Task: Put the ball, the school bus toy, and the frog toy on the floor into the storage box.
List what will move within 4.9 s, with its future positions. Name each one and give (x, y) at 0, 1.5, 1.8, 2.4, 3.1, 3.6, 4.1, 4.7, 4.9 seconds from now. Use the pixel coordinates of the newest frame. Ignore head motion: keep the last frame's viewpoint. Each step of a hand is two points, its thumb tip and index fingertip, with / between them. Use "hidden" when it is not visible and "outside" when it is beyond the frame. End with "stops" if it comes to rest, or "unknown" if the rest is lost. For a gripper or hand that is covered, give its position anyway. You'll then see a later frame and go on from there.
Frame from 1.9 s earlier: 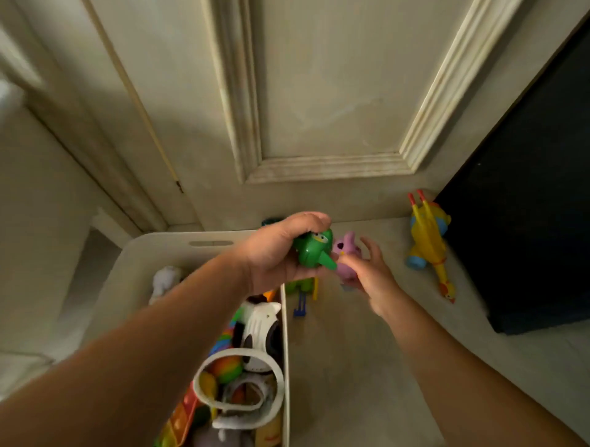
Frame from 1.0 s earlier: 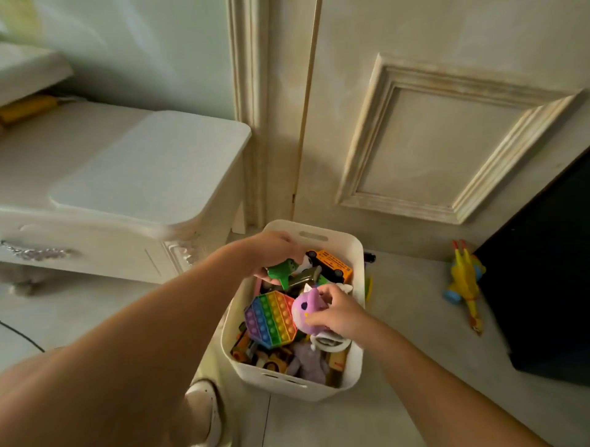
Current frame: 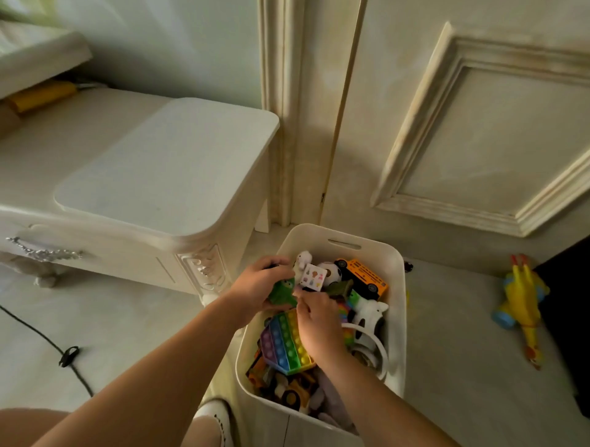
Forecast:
small dark green toy figure: (283, 292) (361, 415) stops
green frog balance toy: (405, 302) (405, 302) (405, 302) (405, 302) (398, 281) (408, 212) (371, 210) (356, 210) (346, 218)
small black toy car: (407, 266) (407, 266) (407, 266) (407, 266) (407, 266) (402, 266) (397, 265) (370, 260) hidden
left hand: (296, 273)/(294, 263) (339, 384)/(356, 365) (345, 373)/(360, 350) (394, 258)/(406, 259) (393, 224)/(401, 220) (414, 217)/(420, 217) (373, 210)/(382, 207) (358, 212)/(368, 208) (346, 221)/(359, 217)
right hand: (298, 293)/(287, 288) (369, 415)/(354, 386) (360, 404)/(345, 375) (436, 287)/(425, 283) (396, 292)/(396, 281) (402, 228)/(407, 200) (394, 273)/(399, 254) (365, 267)/(370, 250) (372, 266)/(377, 254)

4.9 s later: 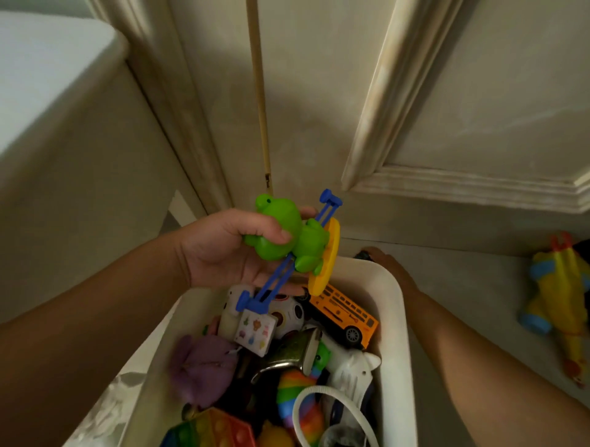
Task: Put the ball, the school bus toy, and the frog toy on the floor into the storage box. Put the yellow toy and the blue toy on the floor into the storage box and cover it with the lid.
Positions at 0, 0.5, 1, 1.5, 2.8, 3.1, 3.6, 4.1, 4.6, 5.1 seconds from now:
green frog balance toy: (291, 237) (231, 307) (239, 446) outside outside outside stops
dark teal spotted toy: (363, 256) (355, 312) (331, 394) outside outside outside (279, 304) (257, 284) stops
left hand: (288, 250)/(320, 224) (243, 342)/(258, 326) outside outside outside outside (229, 366)/(243, 306) (232, 336)/(229, 311) (249, 305)/(253, 290) (551, 368)/(568, 338)
right hand: (353, 270)/(359, 249) (331, 309)/(367, 280) (341, 402)/(333, 338) outside/(344, 443) outside outside/(301, 440) (265, 327)/(294, 289) (259, 301)/(257, 264) (298, 270)/(282, 248) (589, 357)/outside

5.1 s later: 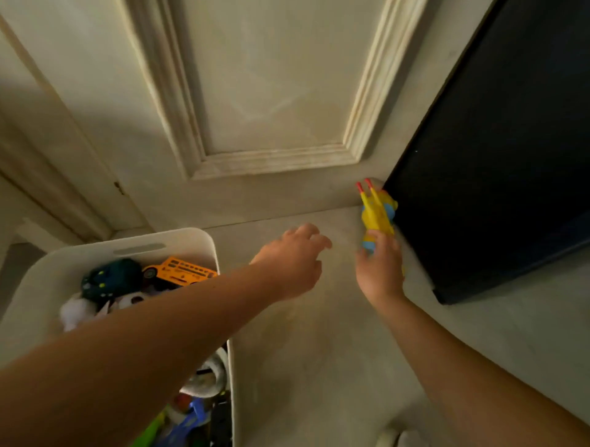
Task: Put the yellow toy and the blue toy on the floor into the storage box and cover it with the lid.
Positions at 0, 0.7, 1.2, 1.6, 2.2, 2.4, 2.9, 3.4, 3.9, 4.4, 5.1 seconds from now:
yellow rubber chicken: (375, 216) (372, 218) (320, 216) (308, 212) (234, 187) (148, 189) (3, 351) (77, 364) (108, 365) (185, 350) (185, 350)
blue and yellow toy microphone: (387, 209) (387, 209) (387, 209) (378, 214) (319, 218) (281, 208) (173, 319) (180, 322) (164, 337) (239, 395) (239, 395)
white storage box: (120, 341) (120, 341) (120, 341) (120, 341) (120, 341) (120, 341) (120, 341) (120, 341) (120, 341) (173, 343) (233, 312)
left hand: (322, 258)/(335, 238) (357, 246)/(341, 234) (336, 234)/(323, 230) (319, 236)/(308, 234) (235, 234)/(222, 227) (158, 248)/(133, 245) (73, 361)/(56, 374) (127, 380)/(90, 386) (131, 389)/(121, 395) outside/(47, 403) (152, 397)/(134, 350)
right hand: (366, 249)/(373, 233) (373, 257)/(369, 256) (359, 235)/(363, 227) (350, 245)/(354, 238) (335, 225)/(334, 217) (296, 221)/(293, 214) (180, 376)/(165, 347) (175, 378)/(174, 319) (137, 395)/(149, 339) (230, 333)/(247, 311) (272, 376)/(280, 363)

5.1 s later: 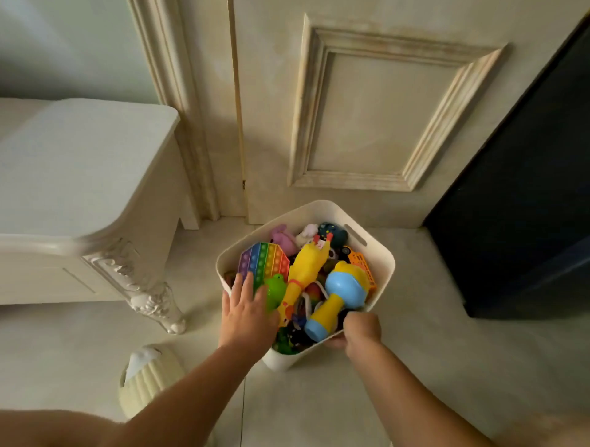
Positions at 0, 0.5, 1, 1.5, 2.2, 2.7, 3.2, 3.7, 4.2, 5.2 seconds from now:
white storage box: (306, 282) (327, 279) (329, 286) stops
white box lid: (74, 164) (74, 164) (74, 164) (74, 164) (74, 164) (74, 164) (74, 164) (98, 176) (271, 206) (320, 274)
left hand: (279, 301)/(267, 275) (271, 300)/(269, 268) (306, 290)/(302, 262) (314, 311)/(306, 280) (313, 306)/(303, 279) (274, 279)/(268, 269) (113, 203)/(141, 224) (166, 221)/(170, 220) (241, 306)/(250, 295) (261, 324)/(248, 314)
right hand: (343, 315)/(346, 312) (316, 297)/(304, 311) (315, 283)/(317, 258) (306, 232)/(304, 220) (287, 252)/(289, 235) (333, 237)/(324, 233) (321, 247)/(312, 241) (325, 255)/(316, 250) (381, 238)/(376, 237) (393, 290)/(416, 291)

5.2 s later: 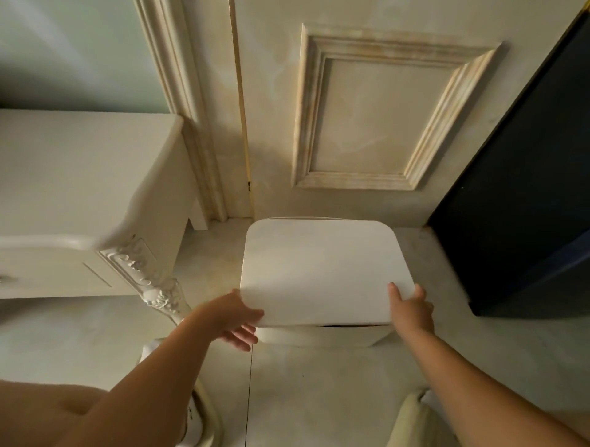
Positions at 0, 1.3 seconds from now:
white storage box: (324, 332) (320, 274)
white box lid: (323, 272) (318, 229)
left hand: (263, 316)/(251, 307) (271, 246)/(259, 241)
right hand: (391, 285)/(415, 287) (375, 233)/(394, 229)

